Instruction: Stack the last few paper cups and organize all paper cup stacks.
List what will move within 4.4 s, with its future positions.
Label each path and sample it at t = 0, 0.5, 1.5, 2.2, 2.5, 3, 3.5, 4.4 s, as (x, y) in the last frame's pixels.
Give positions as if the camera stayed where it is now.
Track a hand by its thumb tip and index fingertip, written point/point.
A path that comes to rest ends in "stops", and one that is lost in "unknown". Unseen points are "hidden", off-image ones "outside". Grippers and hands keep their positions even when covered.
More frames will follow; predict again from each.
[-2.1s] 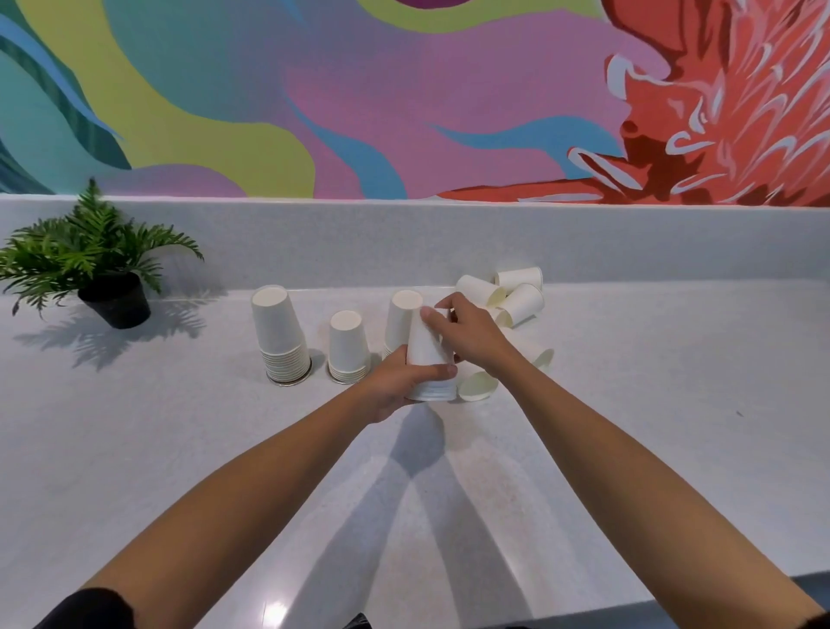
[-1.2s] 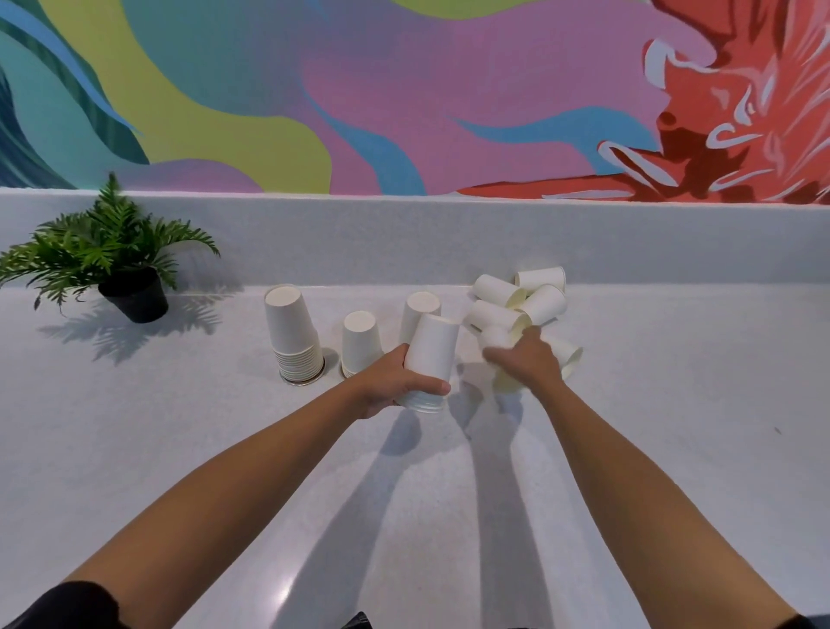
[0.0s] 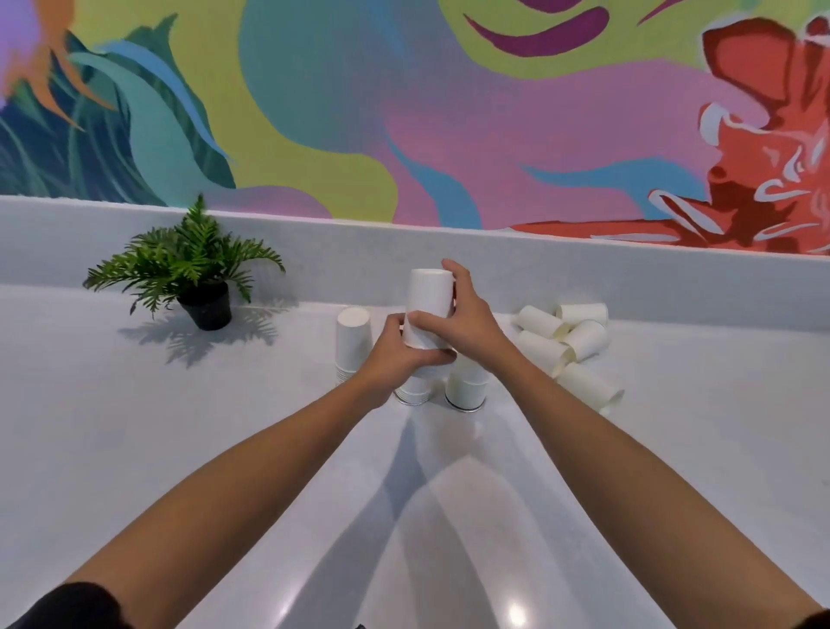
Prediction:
short stack of white paper cups: (429, 345) (419, 327) (419, 363) stops
white paper cup: (429, 307) (417, 299) (418, 342) stops
white paper cup: (590, 388) (590, 388) (590, 388) (590, 388) (590, 388) (590, 388) (580, 386) (522, 364)
left hand: (457, 357)/(424, 321) (437, 338)/(417, 306) (431, 375)/(412, 348) (430, 380)/(406, 351) (429, 379)/(403, 344) (471, 332)/(466, 300) (577, 374)/(570, 364) (564, 352)/(540, 368)
right hand: (411, 311)/(442, 260) (406, 319)/(416, 278) (407, 343)/(421, 310) (403, 346)/(418, 312) (407, 342)/(424, 304) (523, 310)/(523, 303) (588, 386)/(611, 352) (575, 340)/(571, 340)

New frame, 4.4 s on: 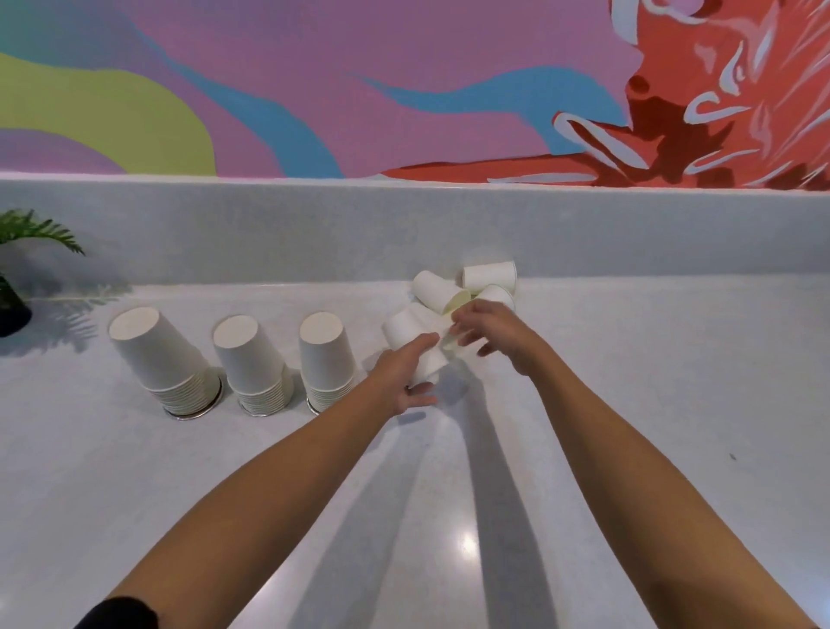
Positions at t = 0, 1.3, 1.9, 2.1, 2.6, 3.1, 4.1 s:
white paper cup: (434, 324) (425, 321) (426, 330) (428, 331) (420, 342) hidden hidden
white paper cup: (493, 301) (493, 301) (493, 301) (477, 318) (474, 277) (429, 314) (434, 304)
white paper cup: (489, 276) (489, 276) (489, 276) (489, 276) (489, 276) (489, 276) (483, 299)
left hand: (441, 338)/(423, 355) (452, 350)/(425, 335) (447, 345)/(414, 330) (449, 346)/(417, 332) (440, 361)/(414, 347) (465, 345)/(432, 325) (459, 326)/(430, 317)
right hand: (455, 322)/(453, 322) (417, 316)/(430, 294) (490, 334)/(468, 293) (486, 334)/(468, 308) (463, 263)/(492, 247) (422, 288)/(426, 283) (489, 311)/(484, 281)

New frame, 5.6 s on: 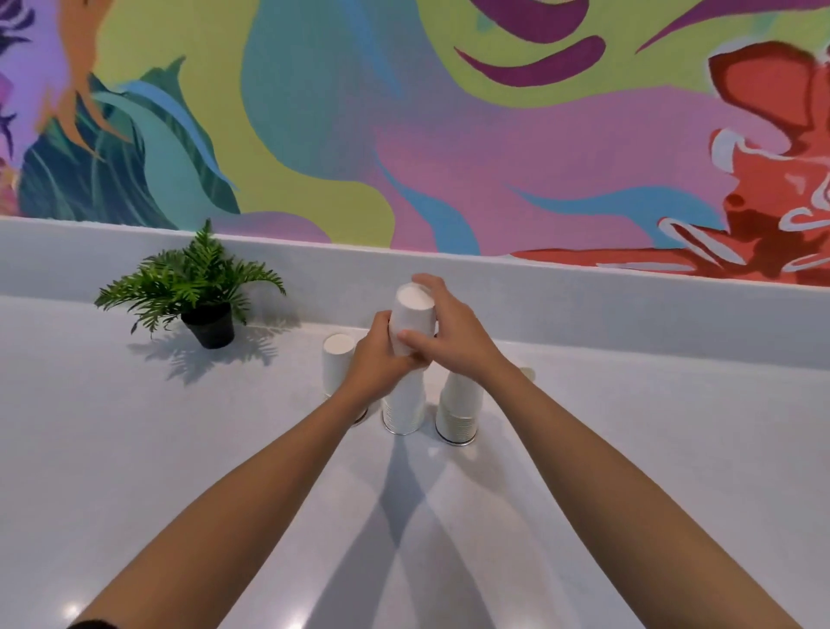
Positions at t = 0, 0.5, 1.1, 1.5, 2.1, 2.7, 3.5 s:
white paper cup: (412, 320) (406, 365) stops
white paper cup: (525, 375) (525, 375) (527, 368) (527, 363) (523, 328) (425, 290) (340, 356)
left hand: (431, 356)/(406, 323) (415, 374)/(402, 347) (455, 356)/(447, 325) (494, 348)/(491, 339) (491, 351)/(483, 346) (404, 280)/(397, 267) (335, 323)/(333, 316)
right hand: (400, 334)/(414, 280) (410, 353)/(410, 327) (492, 328)/(493, 316) (533, 355)/(544, 339) (508, 331)/(537, 318) (407, 292)/(433, 268) (326, 349)/(343, 316)

